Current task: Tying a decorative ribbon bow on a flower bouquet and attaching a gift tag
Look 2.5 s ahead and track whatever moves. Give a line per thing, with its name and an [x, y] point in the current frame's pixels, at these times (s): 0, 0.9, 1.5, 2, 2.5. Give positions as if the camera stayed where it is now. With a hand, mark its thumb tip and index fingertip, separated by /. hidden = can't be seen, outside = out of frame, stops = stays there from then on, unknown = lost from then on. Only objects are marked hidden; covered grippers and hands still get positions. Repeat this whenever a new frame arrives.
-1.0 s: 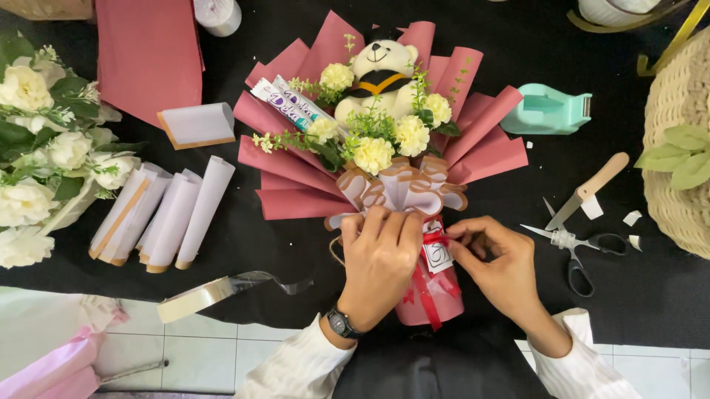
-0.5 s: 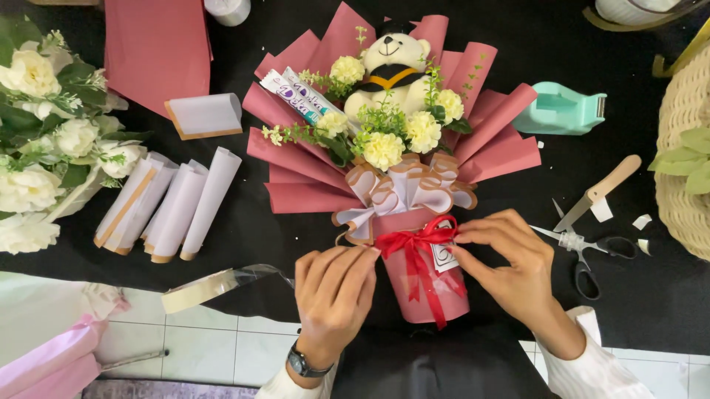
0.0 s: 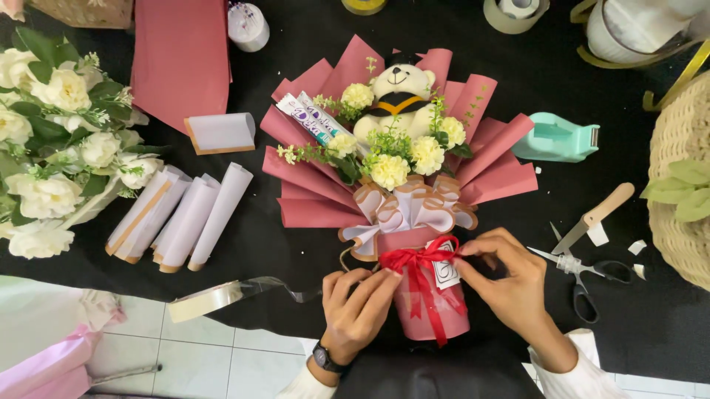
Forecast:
pink-wrapped flower bouquet with teddy bear: [399, 177] [399, 188] [419, 187] stops
right hand: [455, 258]/[460, 255] [446, 263]/[441, 244] [442, 277]/[442, 262] stops

